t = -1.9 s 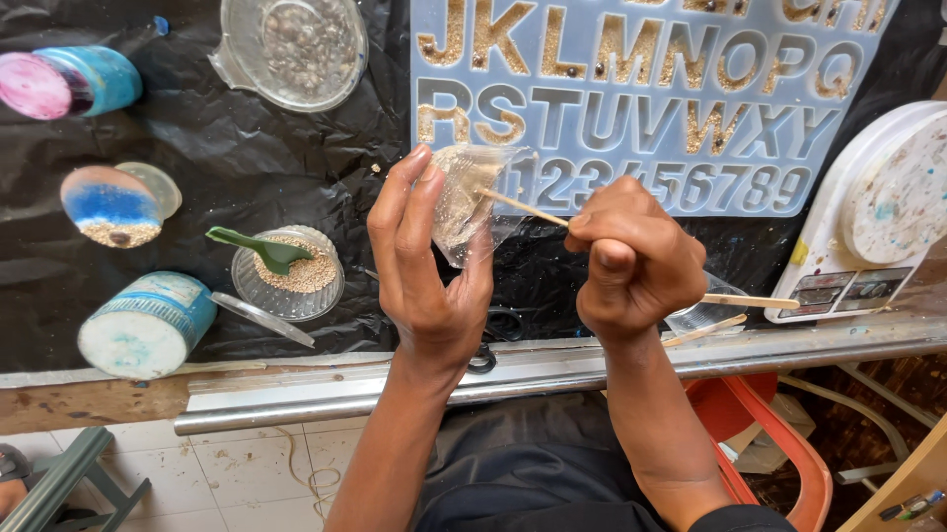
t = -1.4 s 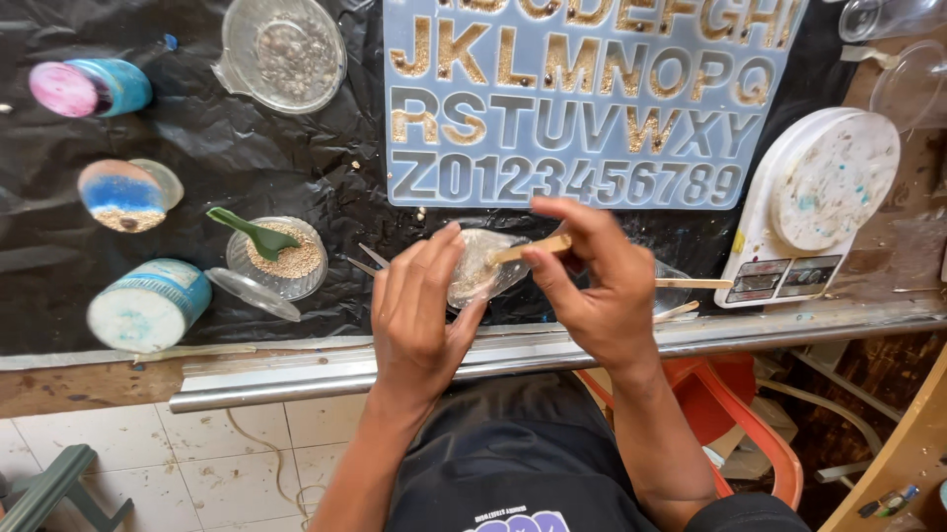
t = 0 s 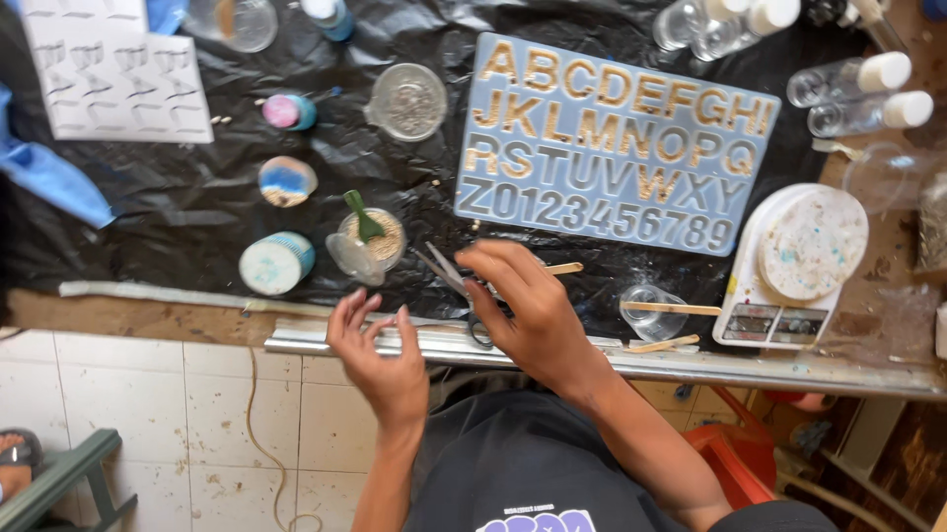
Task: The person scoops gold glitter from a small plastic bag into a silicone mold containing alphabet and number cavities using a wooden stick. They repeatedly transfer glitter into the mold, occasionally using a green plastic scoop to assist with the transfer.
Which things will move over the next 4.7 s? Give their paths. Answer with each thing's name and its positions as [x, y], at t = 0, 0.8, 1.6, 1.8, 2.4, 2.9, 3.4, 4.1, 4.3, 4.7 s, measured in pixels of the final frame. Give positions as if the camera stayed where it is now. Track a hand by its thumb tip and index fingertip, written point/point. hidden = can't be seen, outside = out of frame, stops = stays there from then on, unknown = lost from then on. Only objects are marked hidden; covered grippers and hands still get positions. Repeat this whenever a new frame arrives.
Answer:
green plastic scoop: [364, 219] [411, 213] [548, 322] [538, 327] [534, 310] [555, 306] [586, 289] [572, 283] [569, 280] [564, 290]
clear flip-lid tub of gold granules: [371, 239] [392, 266] [506, 307] [507, 315] [500, 316] [510, 317] [445, 304] [437, 304] stops
left hand: [403, 311]/[343, 298] [431, 279]/[354, 235] [523, 340]/[470, 296] [524, 340]/[477, 306] [514, 345]/[468, 311] [528, 343]/[475, 305] [471, 324]/[401, 298] [466, 324]/[391, 300] stops
right hand: [468, 281]/[455, 255] [399, 230]/[392, 225] [562, 321]/[554, 315] [548, 333]/[541, 327] [553, 299]/[545, 294] [579, 296]/[568, 292] [613, 285]/[604, 280] [583, 283]/[580, 274] [584, 278]/[579, 271] [577, 288]/[575, 280]

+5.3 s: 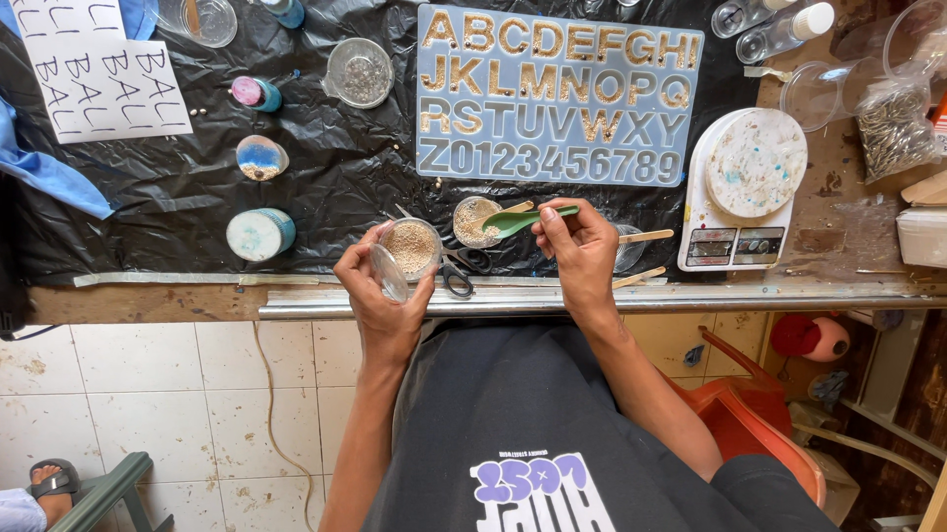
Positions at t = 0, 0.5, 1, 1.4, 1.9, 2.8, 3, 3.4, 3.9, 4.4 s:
clear plastic cup of gold glitter mixture: [478, 222] [478, 222] [478, 222] [478, 222] [471, 222] [476, 221] [477, 223] [477, 232] [484, 236] [492, 235]
wooden stirring stick: [512, 210] [512, 210] [512, 210] [512, 210] [497, 215] [495, 216] [501, 216] [504, 232] [502, 238] [501, 249]
green plastic scoop: [525, 219] [443, 253] [376, 200] [337, 170] stops
clear flip-lid tub of gold granules: [408, 248] [448, 261] [370, 228] [338, 199] [345, 196] stops
left hand: [437, 265]/[368, 247] [474, 277]/[413, 251] [401, 240]/[322, 202] [372, 208]/[278, 177] [406, 285]/[383, 268] [482, 245]/[455, 196] [489, 245]/[461, 195] [490, 246]/[463, 200] [504, 251]/[473, 202] [507, 254]/[476, 206]
right hand: [547, 209]/[541, 208] [446, 245]/[440, 236] [510, 196]/[511, 166] [535, 232]/[541, 203] [489, 231]/[492, 202] [504, 210]/[493, 201] [506, 213]/[497, 195] [516, 227]/[506, 220] [508, 241]/[497, 236] [507, 257]/[499, 260]

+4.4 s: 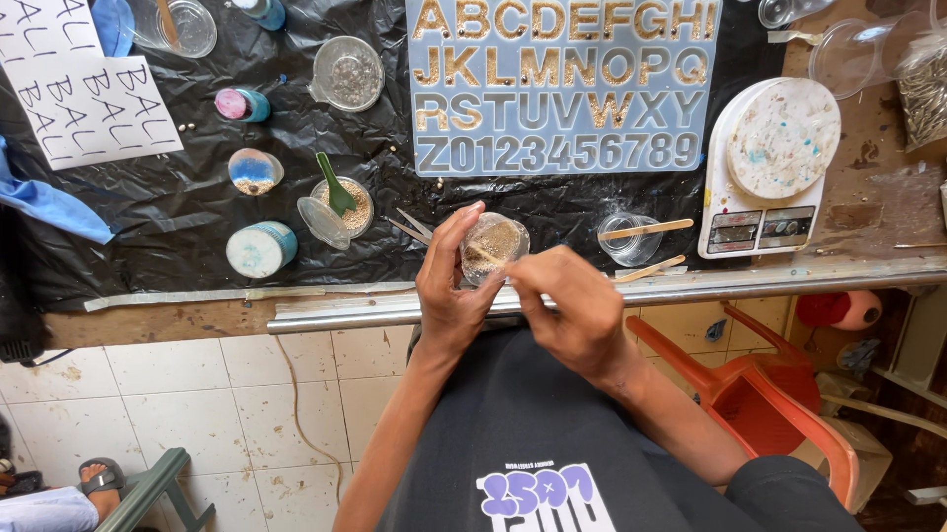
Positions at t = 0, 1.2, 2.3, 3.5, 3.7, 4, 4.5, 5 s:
clear plastic cup of gold glitter mixture: [493, 247] [481, 263] [497, 246] [498, 245] [502, 247] [508, 247] [515, 247] [519, 252]
wooden stirring stick: [503, 263] [518, 262] [514, 255] [528, 257] [517, 252] [540, 261] [552, 257] [555, 248]
left hand: [511, 261]/[475, 214] [485, 269]/[465, 229] [506, 258]/[470, 217] [503, 253]/[473, 212] [507, 255]/[478, 216] [507, 255]/[491, 220] [515, 251]/[495, 217] [520, 259]/[496, 218]
right hand: [509, 272]/[501, 277] [520, 273]/[517, 266] [533, 262]/[519, 260] [543, 264]/[532, 263] [532, 259]/[518, 256] [551, 262]/[540, 262] [577, 263]/[564, 261] [569, 248]/[555, 245]

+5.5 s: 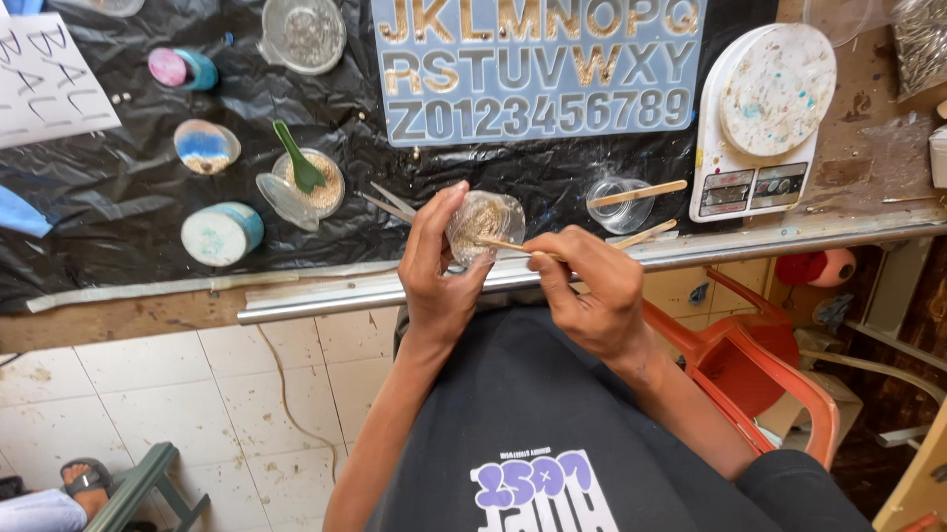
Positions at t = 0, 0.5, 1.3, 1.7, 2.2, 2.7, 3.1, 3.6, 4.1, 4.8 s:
clear plastic cup of gold glitter mixture: [484, 228] [484, 221] [475, 226] [483, 226] [483, 230] [463, 197] [450, 174] [452, 172] [448, 119] [430, 107]
wooden stirring stick: [518, 247] [508, 213] [498, 217] [494, 222] [508, 214] [500, 191] [485, 162] [488, 169] [495, 102] [477, 95]
left hand: [497, 240]/[459, 192] [503, 234]/[458, 184] [485, 244]/[458, 189] [490, 245]/[474, 187] [488, 243]/[473, 193] [472, 209]/[439, 162] [460, 186]/[431, 142] [463, 183]/[422, 138] [450, 137]/[428, 93] [440, 121]/[411, 89]
right hand: [534, 248]/[522, 248] [524, 215]/[509, 214] [516, 222]/[502, 227] [508, 226]/[493, 235] [523, 221]/[508, 224] [515, 188]/[502, 190] [499, 152]/[487, 157] [520, 141]/[505, 152] [509, 94]/[500, 100] [497, 69]/[484, 80]

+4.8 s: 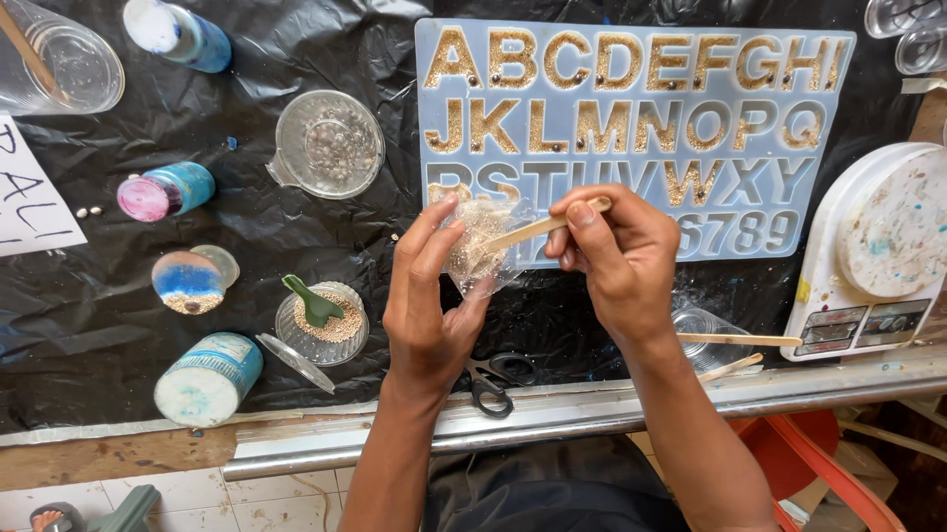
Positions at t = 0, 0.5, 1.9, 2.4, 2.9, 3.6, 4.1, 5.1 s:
clear plastic cup of gold glitter mixture: [485, 245] [474, 239] [437, 228] [436, 231] [422, 248] stops
wooden stirring stick: [545, 226] [551, 216] [570, 200] [562, 199] [558, 200] [546, 213] stops
left hand: [495, 257]/[463, 227] [487, 248]/[448, 217] [438, 234]/[403, 214] [437, 232]/[404, 215] [454, 252]/[381, 241] stops
right hand: [576, 200]/[554, 205] [600, 190]/[578, 196] [608, 203]/[596, 199] [595, 202]/[587, 199] [589, 204]/[580, 200] [573, 234]/[568, 227] [560, 233]/[557, 225] [560, 228]/[564, 223]

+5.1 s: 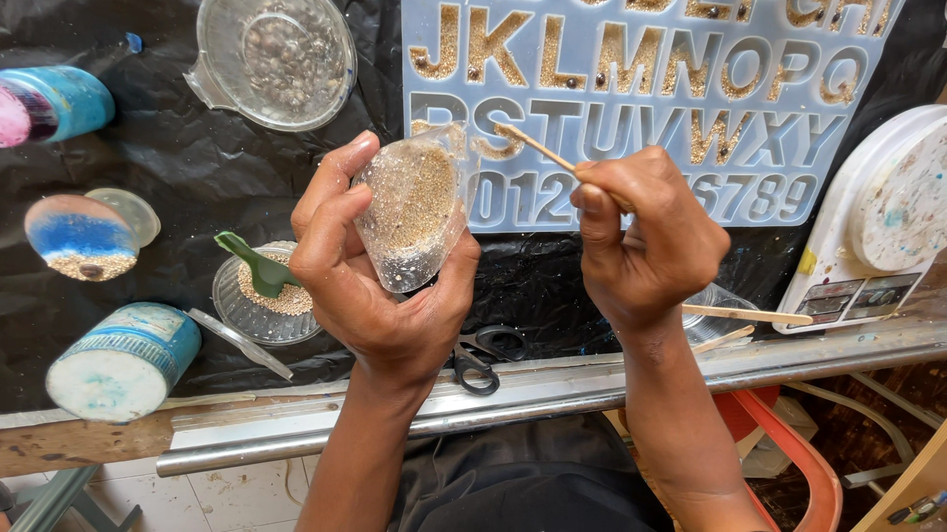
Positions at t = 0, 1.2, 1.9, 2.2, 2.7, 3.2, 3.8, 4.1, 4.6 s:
clear plastic cup of gold glitter mixture: [411, 207] [417, 210] [420, 211] [420, 210] [421, 216] [475, 234] [572, 272] [562, 263] [556, 257]
wooden stirring stick: [562, 163] [549, 165] [568, 163] [554, 166] [608, 158] [708, 257] [664, 305] [642, 278] [603, 272]
left hand: [455, 209]/[365, 200] [458, 215]/[372, 202] [458, 212]/[374, 204] [459, 210]/[374, 203] [467, 213]/[365, 214] [497, 232]/[437, 200] [578, 275]/[557, 240] [572, 264]/[550, 232] [560, 267]/[542, 228]
right hand: [588, 187]/[589, 180] [580, 199]/[575, 189] [607, 199]/[601, 186] [584, 195]/[574, 185] [660, 182]/[646, 168] [780, 273]/[763, 270] [699, 331]/[680, 316] [684, 279]/[649, 275] [654, 267]/[620, 267]

